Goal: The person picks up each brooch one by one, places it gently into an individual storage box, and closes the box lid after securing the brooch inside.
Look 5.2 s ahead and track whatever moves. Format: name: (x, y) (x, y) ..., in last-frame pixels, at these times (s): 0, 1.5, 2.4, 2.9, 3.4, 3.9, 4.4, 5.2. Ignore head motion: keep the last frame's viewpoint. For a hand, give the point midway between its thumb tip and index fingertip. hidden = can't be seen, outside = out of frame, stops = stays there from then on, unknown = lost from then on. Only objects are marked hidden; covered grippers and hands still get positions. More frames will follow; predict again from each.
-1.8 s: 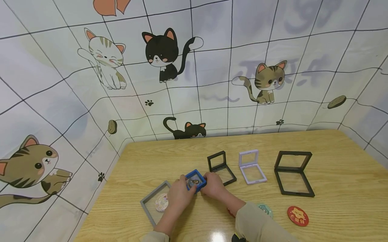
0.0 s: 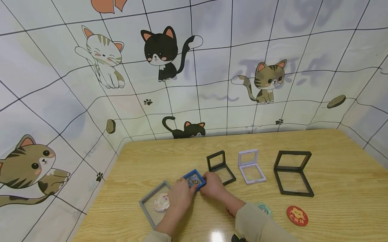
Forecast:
dark red patterned brooch: hidden (234, 208) (234, 207) (234, 208) (232, 203) (230, 199) (228, 193) (228, 189)
left hand: (193, 185) (224, 199) (233, 210) (231, 207) (230, 204) (229, 197) (227, 192) (226, 187)
right hand: (205, 186) (233, 201) (237, 210) (238, 207) (237, 201) (235, 196) (233, 192) (232, 187)

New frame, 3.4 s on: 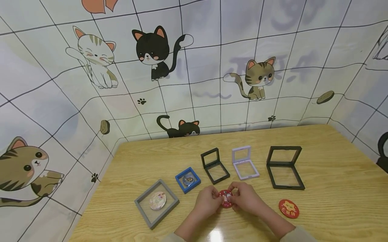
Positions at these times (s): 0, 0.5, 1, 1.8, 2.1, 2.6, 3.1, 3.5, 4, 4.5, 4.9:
dark red patterned brooch: (226, 198) (224, 194) (222, 189) (222, 185) (221, 184) (220, 178) (218, 173) stops
left hand: (224, 199) (223, 193) (221, 188) (220, 184) (219, 182) (217, 177) (215, 171) stops
right hand: (230, 197) (229, 192) (227, 188) (226, 183) (225, 181) (224, 177) (223, 172) stops

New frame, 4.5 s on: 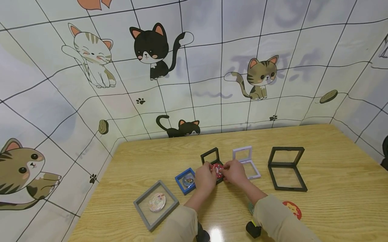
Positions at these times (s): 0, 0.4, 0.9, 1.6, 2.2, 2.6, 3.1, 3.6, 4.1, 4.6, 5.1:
small black storage box: (213, 164) (213, 164) (213, 164) (213, 164) (213, 164) (214, 167) (215, 168) (215, 168) (215, 169) (217, 172) (218, 174)
left hand: (216, 169) (217, 169) (217, 169) (216, 172) (215, 173) (207, 161) (208, 155) (209, 157) (211, 160) (214, 166) (216, 170)
right hand: (223, 171) (224, 171) (224, 170) (224, 172) (224, 175) (227, 174) (231, 180) stops

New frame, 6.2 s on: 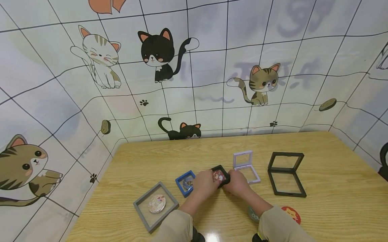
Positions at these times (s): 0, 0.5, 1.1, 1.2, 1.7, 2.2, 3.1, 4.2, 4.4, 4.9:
teal round brooch: (253, 214) (253, 214) (253, 214) (253, 214) (253, 214) (253, 214) (253, 214) (254, 209) (254, 208) (251, 200)
left hand: (219, 180) (218, 181) (219, 182) (219, 182) (219, 181) (218, 181) (238, 202) (249, 211) (249, 209) (249, 199)
right hand: (229, 184) (229, 184) (228, 184) (228, 184) (229, 184) (231, 186) (258, 201) (261, 209) (261, 208) (259, 202)

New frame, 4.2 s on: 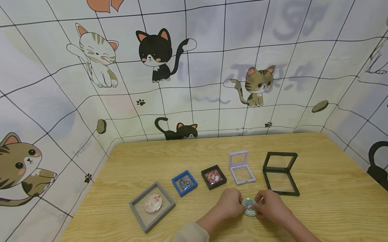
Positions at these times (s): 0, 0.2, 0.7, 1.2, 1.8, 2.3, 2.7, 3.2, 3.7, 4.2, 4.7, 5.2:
teal round brooch: (250, 207) (250, 206) (247, 199) (245, 192) (243, 188) (242, 183) (241, 180) (241, 174) stops
left hand: (245, 210) (245, 207) (245, 198) (243, 190) (242, 185) (240, 181) (239, 178) (238, 174) (238, 171) (239, 172) (239, 174) (239, 176)
right hand: (256, 207) (257, 206) (254, 201) (252, 195) (251, 191) (249, 186) (248, 182) (249, 176) stops

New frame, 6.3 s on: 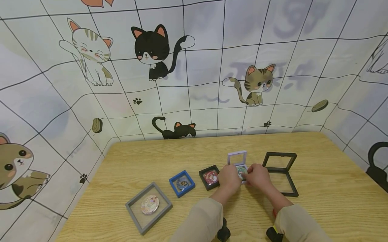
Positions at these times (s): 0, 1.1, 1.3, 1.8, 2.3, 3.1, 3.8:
lavender storage box: (239, 166) (241, 168) (241, 168) (241, 169) (243, 173) stops
left hand: (238, 178) (236, 158) (237, 160) (237, 161) (240, 168) (242, 181) (242, 181)
right hand: (248, 175) (252, 181) stops

